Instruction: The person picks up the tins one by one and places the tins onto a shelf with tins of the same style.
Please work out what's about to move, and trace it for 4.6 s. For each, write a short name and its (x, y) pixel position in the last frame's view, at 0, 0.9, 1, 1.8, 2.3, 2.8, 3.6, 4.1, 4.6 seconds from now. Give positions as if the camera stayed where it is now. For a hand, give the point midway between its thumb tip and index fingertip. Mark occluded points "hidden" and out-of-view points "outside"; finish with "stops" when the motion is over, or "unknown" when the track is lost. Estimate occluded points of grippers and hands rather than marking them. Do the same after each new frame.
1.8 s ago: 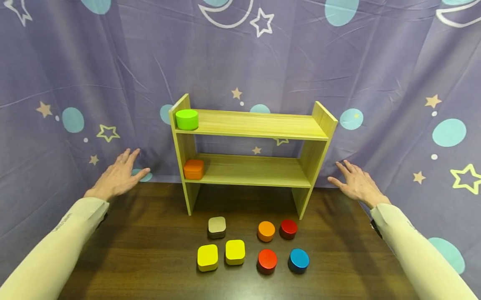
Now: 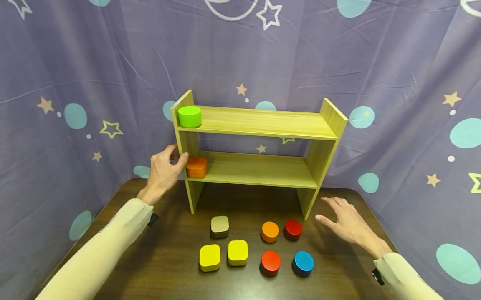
dark red round tin: (292, 229) (292, 229) (292, 229) (292, 229) (291, 229) (294, 227) (288, 203) (275, 186) (259, 166)
left hand: (179, 151) (179, 152) (179, 152) (179, 156) (179, 159) stops
right hand: (314, 207) (298, 224) (296, 226) (287, 229) (285, 230) (288, 226) (282, 204) (269, 186) (253, 167)

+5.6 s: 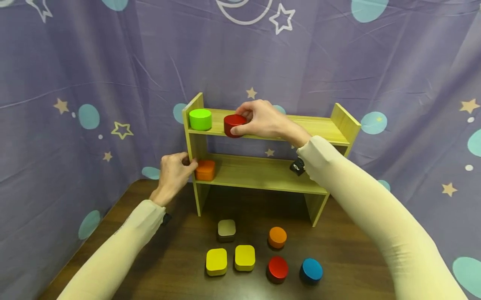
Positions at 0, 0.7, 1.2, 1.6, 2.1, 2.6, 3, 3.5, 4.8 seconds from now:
right hand: (229, 125) (222, 121) (226, 118) (244, 121) (264, 129) (278, 148) (284, 177) (282, 200) (279, 223)

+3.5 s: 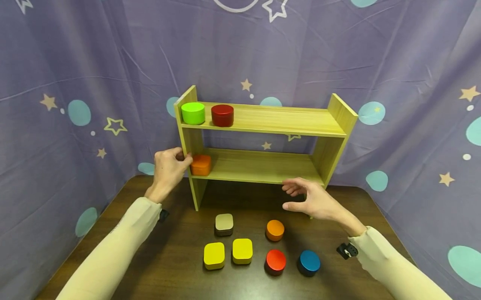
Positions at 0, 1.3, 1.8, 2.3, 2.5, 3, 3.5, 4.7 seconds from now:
right hand: (278, 194) (276, 217) (275, 221) (273, 224) (273, 225) (270, 228) stops

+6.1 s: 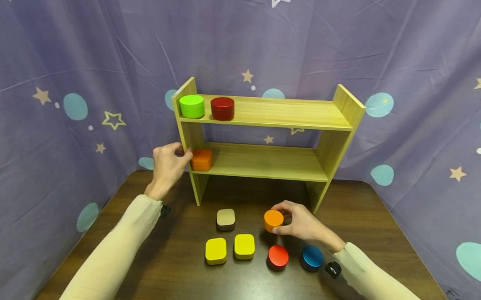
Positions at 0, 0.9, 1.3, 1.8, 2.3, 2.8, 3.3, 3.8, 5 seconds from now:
orange round tin: (274, 220) (270, 209) (268, 204) (268, 190) (266, 176) (267, 159) (268, 133) (264, 113) (254, 111)
right hand: (267, 222) (263, 210) (261, 204) (261, 191) (258, 176) (259, 159) (260, 132) (256, 111) (248, 109)

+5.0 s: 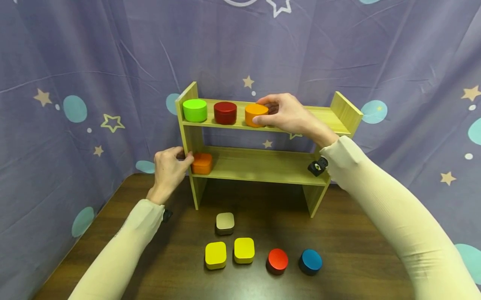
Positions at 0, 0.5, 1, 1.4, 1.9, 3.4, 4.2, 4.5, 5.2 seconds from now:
right hand: (250, 113) (250, 113) (250, 112) (261, 113) (273, 119) (284, 199) (289, 232) (290, 239) (291, 249)

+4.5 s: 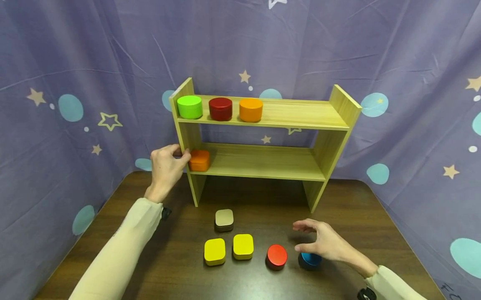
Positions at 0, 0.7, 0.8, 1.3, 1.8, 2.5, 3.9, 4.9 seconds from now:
blue round tin: (310, 259) (310, 259) (310, 259) (310, 259) (310, 257) (309, 250) (304, 225) (303, 199)
right hand: (288, 236) (290, 245) (290, 246) (292, 250) (299, 256) (298, 249) (294, 225) (292, 199)

